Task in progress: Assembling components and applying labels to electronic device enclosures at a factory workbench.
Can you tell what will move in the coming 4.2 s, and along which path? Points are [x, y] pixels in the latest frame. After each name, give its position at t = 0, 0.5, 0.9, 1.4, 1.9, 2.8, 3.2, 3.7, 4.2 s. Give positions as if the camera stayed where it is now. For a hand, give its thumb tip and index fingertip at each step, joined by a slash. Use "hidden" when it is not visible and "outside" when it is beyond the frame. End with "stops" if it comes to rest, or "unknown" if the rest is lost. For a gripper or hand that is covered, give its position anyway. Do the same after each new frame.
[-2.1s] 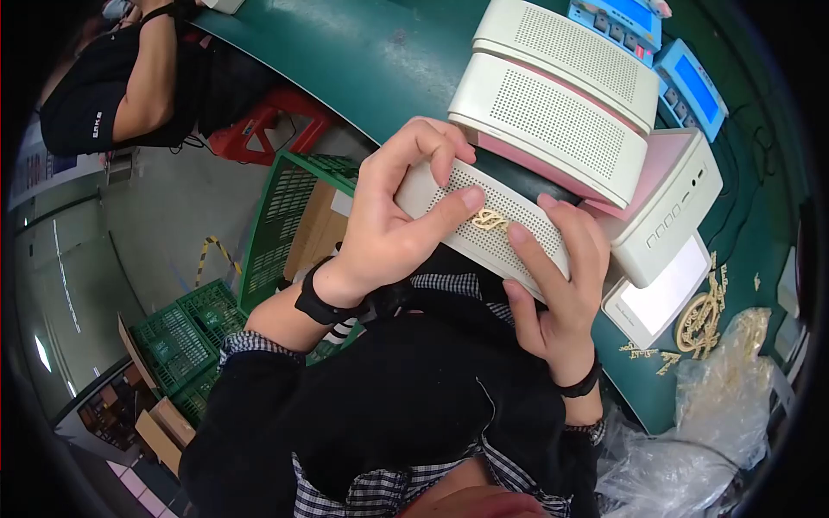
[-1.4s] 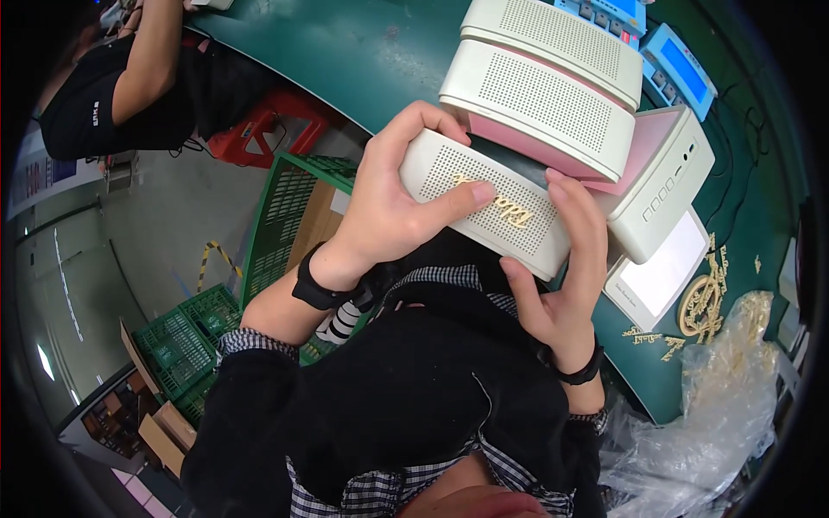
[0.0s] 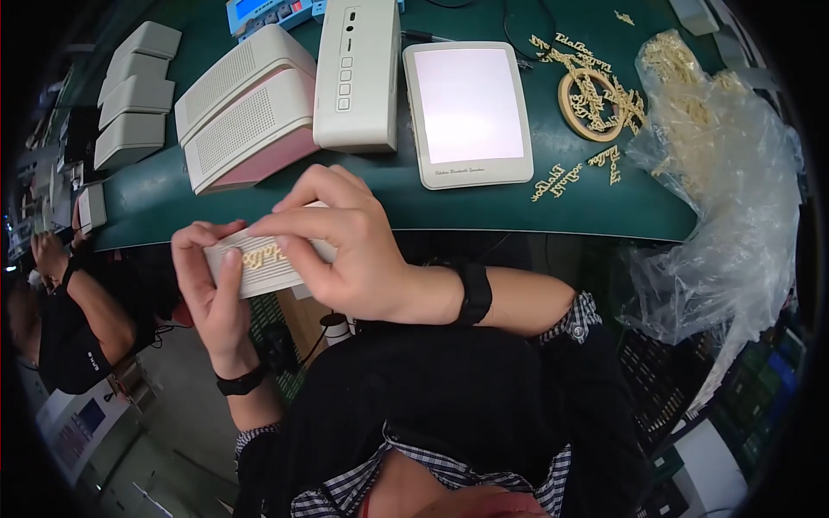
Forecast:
cream speaker with light panel: [269, 256] [270, 264] [301, 241] [639, 225] [687, 251] [670, 194] [639, 159] [601, 133] [560, 101]
gold script logo label: hidden hidden hidden hidden hidden [233, 113] [216, 116] [214, 144] [234, 145]
left hand: [235, 260]/[214, 231] [223, 310]/[218, 245] [221, 266]/[269, 223] [317, 209]/[279, 120] [537, 197]/[536, 181] [221, 127]/[221, 99] [216, 136]/[218, 104] [218, 155]/[228, 121] [232, 157]/[240, 132]
right hand: [291, 241]/[267, 235] [324, 283]/[289, 168] [314, 316]/[272, 199] [666, 196]/[611, 130] [702, 243]/[691, 187] [654, 168]/[636, 141] [647, 148]/[630, 133] [649, 116]/[642, 95] [417, 143]/[332, 46]

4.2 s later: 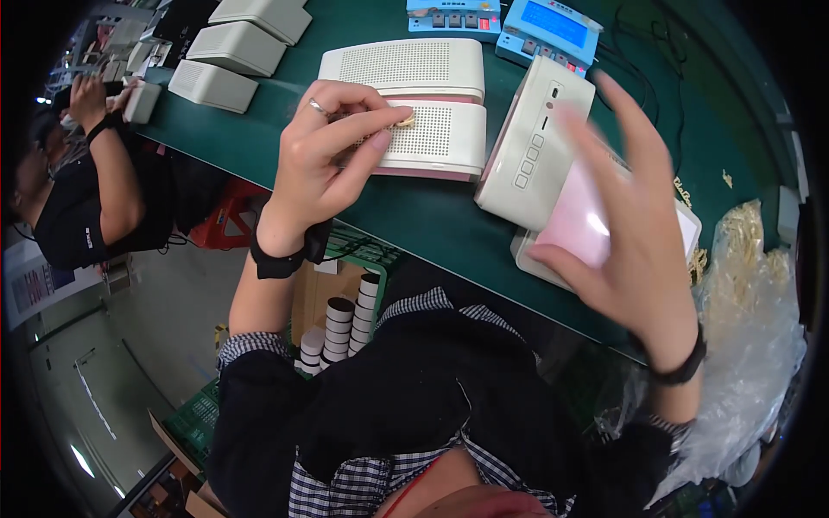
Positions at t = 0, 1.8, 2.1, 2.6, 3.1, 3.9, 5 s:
cream speaker with light panel: [534, 142] [544, 319] [529, 332] [539, 351] [532, 337] [665, 296] [646, 291]
left hand: [378, 131]/[405, 114] [449, 274]/[481, 344] [444, 275]/[465, 352] [465, 291]/[477, 385] [445, 325]/[471, 371] [401, 130]/[417, 109] [374, 155]/[420, 124]
right hand: [560, 233]/[562, 116] [660, 269]/[561, 248] [600, 360]/[518, 296] [602, 381]/[520, 301] [594, 353]/[516, 298] [700, 287]/[657, 206] [676, 291]/[640, 209]

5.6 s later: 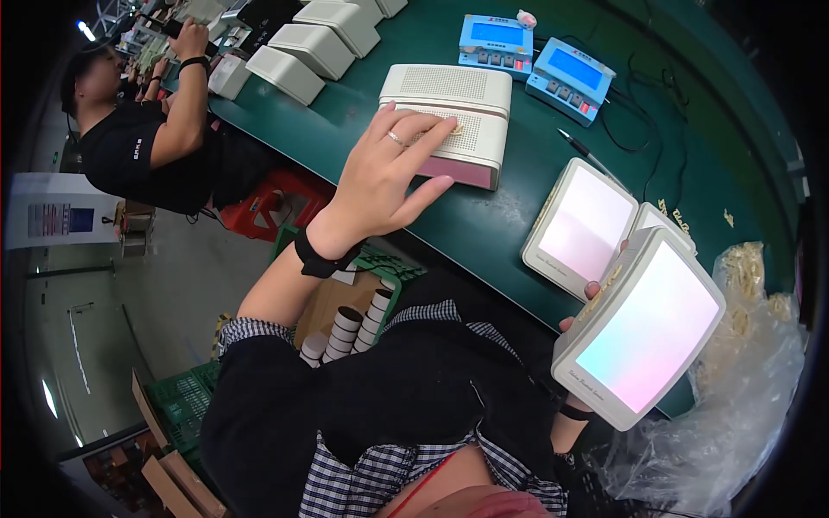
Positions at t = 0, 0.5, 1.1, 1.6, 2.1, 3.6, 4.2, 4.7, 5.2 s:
cream speaker with light panel: [640, 328] [637, 322] [638, 323] [641, 334] [639, 326] [760, 133] [724, 114] [739, 122] [739, 122]
cream speaker with light panel: [447, 145] [447, 145] [447, 145] [447, 145] [447, 145] [449, 146] [485, 137] [523, 316] [509, 338]
gold script logo label: [440, 127] [439, 128] [437, 131] [434, 127] [436, 127] [430, 137] [461, 123] [510, 309] [459, 242]
left hand: [439, 175]/[453, 123] [442, 193]/[443, 134] [421, 164]/[426, 128] [414, 160]/[417, 119] [433, 164]/[434, 115] [434, 177]/[455, 125] [485, 202]/[469, 55] [511, 340]/[547, 297] [487, 363]/[529, 362]

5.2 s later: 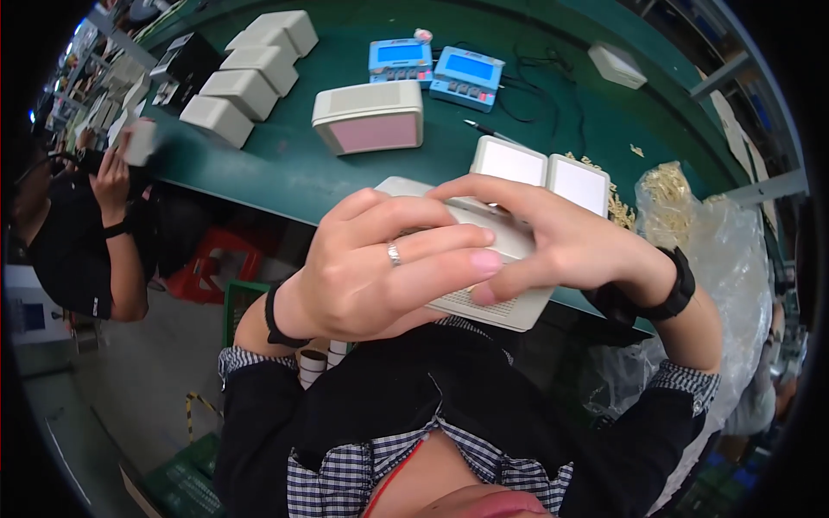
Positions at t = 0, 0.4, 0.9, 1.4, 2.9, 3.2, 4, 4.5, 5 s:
cream speaker with light panel: [473, 259] [440, 199] [474, 178] [543, 198] [626, 239] [618, 188] [615, 211] [599, 213] [591, 212]
gold script logo label: [410, 191] [368, 163] hidden hidden hidden hidden [589, 171] hidden hidden
gold script logo label: hidden hidden hidden hidden [444, 210] [378, 170] [376, 104] [372, 102] [362, 102]
left hand: [462, 296]/[495, 243] [383, 201]/[376, 123] [397, 140]/[436, 141] [444, 162]/[445, 131] [434, 225]/[443, 192] [379, 177]/[380, 146] [377, 96]/[366, 99] [378, 93]/[368, 104] [372, 97]/[357, 106]
right hand: [478, 297]/[443, 203] [556, 224]/[479, 182] [487, 264]/[455, 206] [590, 249]/[555, 198] [626, 312]/[616, 238] [640, 239]/[588, 161] [606, 205]/[590, 178] [598, 201]/[567, 180] [589, 170]/[578, 179]

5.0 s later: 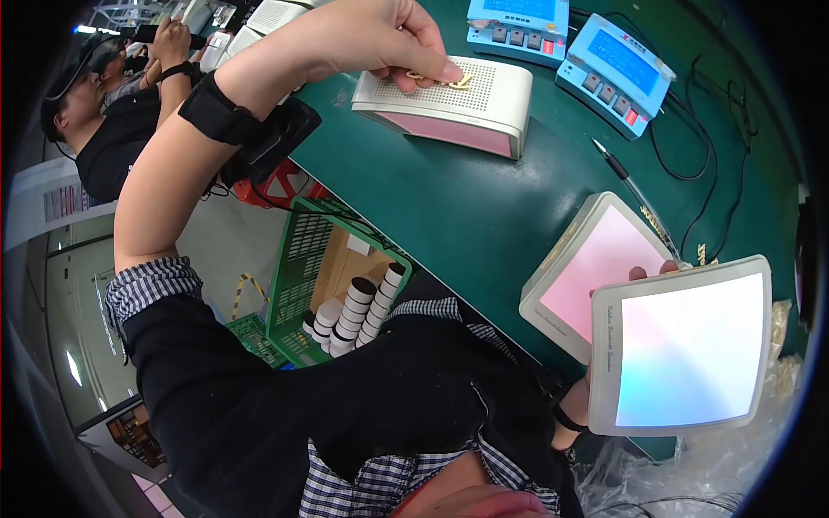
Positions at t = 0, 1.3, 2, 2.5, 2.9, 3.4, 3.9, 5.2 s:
cream speaker with light panel: [679, 347] [679, 327] [689, 348] [691, 386] [692, 401] [695, 414] [697, 428] hidden
cream speaker with light panel: [444, 105] [448, 106] [446, 101] [448, 94] [449, 95] [453, 97] [457, 102] [501, 162]
gold script logo label: [438, 79] [445, 78] [446, 71] [446, 63] [450, 63] [457, 63] [466, 70] hidden
left hand: [454, 77]/[432, 83] [442, 67]/[437, 46] [431, 50]/[436, 65] [427, 58]/[426, 63] [437, 62]/[433, 65] [462, 57]/[439, 66] [461, 75]/[435, 47] [478, 212]/[494, 116]
right hand: [708, 309]/[694, 283] [688, 338]/[699, 270] [680, 383]/[712, 306] [680, 441]/[718, 336] [701, 423]/[705, 331] unknown

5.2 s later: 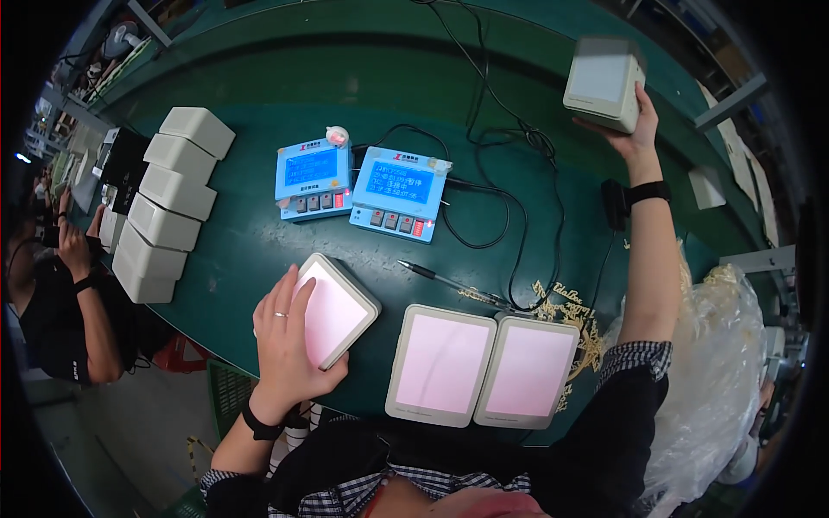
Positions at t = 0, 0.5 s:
cream speaker with light panel: [604, 84] [596, 99]
right hand: [636, 79]/[608, 70] [632, 63]/[630, 64]

